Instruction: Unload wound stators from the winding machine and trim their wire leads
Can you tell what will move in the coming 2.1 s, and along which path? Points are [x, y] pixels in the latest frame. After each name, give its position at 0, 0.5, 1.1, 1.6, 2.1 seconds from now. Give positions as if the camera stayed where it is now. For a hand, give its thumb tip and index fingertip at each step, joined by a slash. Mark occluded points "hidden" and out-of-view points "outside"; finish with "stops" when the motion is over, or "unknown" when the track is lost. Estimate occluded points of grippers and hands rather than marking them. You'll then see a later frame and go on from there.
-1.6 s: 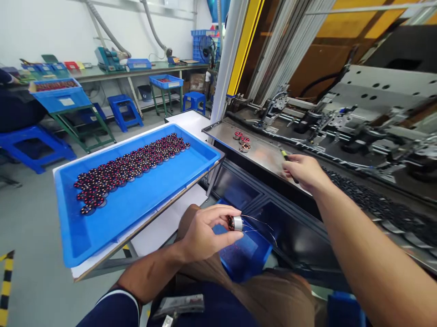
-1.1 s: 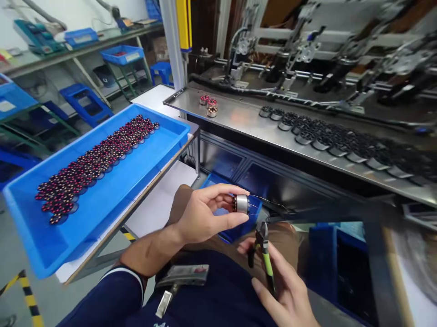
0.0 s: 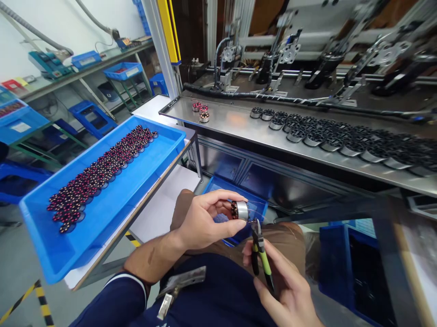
copper-wound stator: [240, 210] [239, 211] [240, 213] [240, 222] [242, 224]
left hand: [249, 225]/[244, 200] [249, 226]/[245, 202] [248, 226]/[246, 203] [245, 227]/[247, 217] [246, 232]/[249, 221]

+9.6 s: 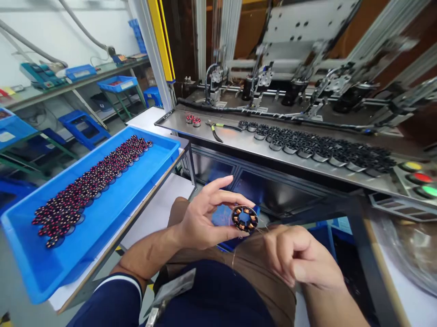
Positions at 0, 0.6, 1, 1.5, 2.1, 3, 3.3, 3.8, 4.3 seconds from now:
copper-wound stator: [244, 218] [242, 215] [248, 230] [246, 226] [244, 222] [237, 230] [234, 223] [240, 228] [239, 229]
left hand: [249, 234]/[232, 176] [248, 234]/[236, 178] [254, 252]/[248, 194] [246, 246]/[241, 195] [244, 246]/[252, 212] [247, 242]/[245, 219] [244, 237]/[237, 212] [248, 243]/[246, 216] [247, 246]/[248, 218]
right hand: [279, 255]/[281, 274] [249, 268]/[248, 262] [262, 228]/[266, 252] [283, 261]/[284, 254] [258, 230]/[260, 244] [250, 224]/[251, 229] [252, 226]/[247, 222] [258, 228]/[254, 239] [257, 232]/[255, 232]

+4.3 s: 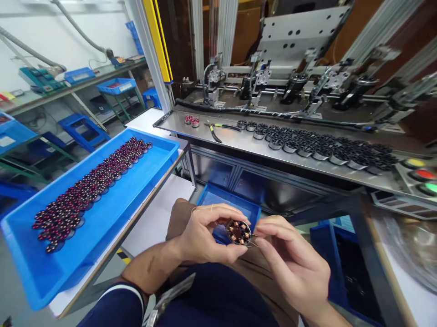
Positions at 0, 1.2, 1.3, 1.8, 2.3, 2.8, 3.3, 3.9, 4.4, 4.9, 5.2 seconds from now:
copper-wound stator: [238, 233] [251, 240] [257, 240] [255, 239] [257, 238] [255, 273] [297, 326] [237, 304] [226, 260] [262, 242] [277, 226]
left hand: [247, 249]/[248, 221] [261, 267]/[261, 230] [271, 273]/[265, 227] [270, 265]/[254, 227] [253, 247]/[261, 227] [239, 295]/[241, 271] outside/[279, 286] outside/[245, 286] [233, 292]/[233, 250] [253, 237]/[270, 246] [277, 234]/[278, 223]
right hand: [258, 235]/[255, 236] [265, 249]/[259, 259] [273, 249]/[266, 257] [270, 242]/[265, 246] [276, 240]/[270, 250] [277, 268]/[272, 288] outside [245, 306]/[243, 307] [234, 251]/[235, 269] [286, 246]/[276, 248] [306, 236]/[318, 208]

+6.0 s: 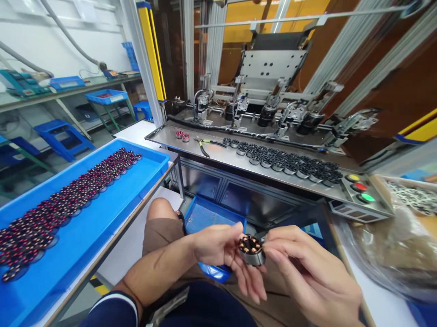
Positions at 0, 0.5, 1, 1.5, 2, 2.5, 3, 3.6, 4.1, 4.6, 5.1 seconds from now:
copper-wound stator: [252, 249] [241, 239] [237, 239] [240, 225] [238, 213] [241, 223] [239, 225] [239, 226] [235, 236] [211, 225] [178, 198]
left hand: [239, 226]/[260, 256] [235, 213]/[255, 256] [233, 208]/[249, 239] [243, 239]/[241, 210] [241, 232]/[232, 211] [240, 244]/[234, 219] [247, 239]/[242, 213] [247, 245]/[242, 216] [236, 242]/[249, 231] [214, 234]/[218, 218] [183, 204]/[182, 192]
right hand: [269, 242]/[262, 252] [261, 228]/[255, 242] [254, 221]/[249, 234] [258, 216]/[255, 227] [253, 221]/[250, 237] [251, 223]/[229, 225] [243, 234]/[246, 218] [258, 227]/[259, 241] [252, 224]/[253, 239] [233, 214]/[232, 221] [193, 149]/[205, 146]

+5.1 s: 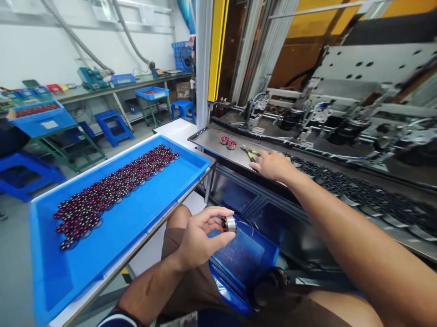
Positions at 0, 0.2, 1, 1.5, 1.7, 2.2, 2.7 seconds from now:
green and black wire cutters: [253, 155] [254, 157] outside [308, 323] [306, 313] [310, 326] outside
copper-wound stator: [229, 223] [229, 224] [288, 263] [288, 267] [287, 265] [289, 279] [292, 282]
left hand: [237, 235]/[233, 215] [237, 236]/[233, 215] [304, 286]/[291, 251] [307, 292]/[289, 254] [305, 287]/[289, 253] [294, 284]/[294, 272] [303, 293]/[300, 281]
right hand: [241, 160]/[255, 159] [251, 154]/[259, 157] outside/[298, 297] outside/[295, 295] outside/[289, 290] outside/[305, 298] outside/[303, 293]

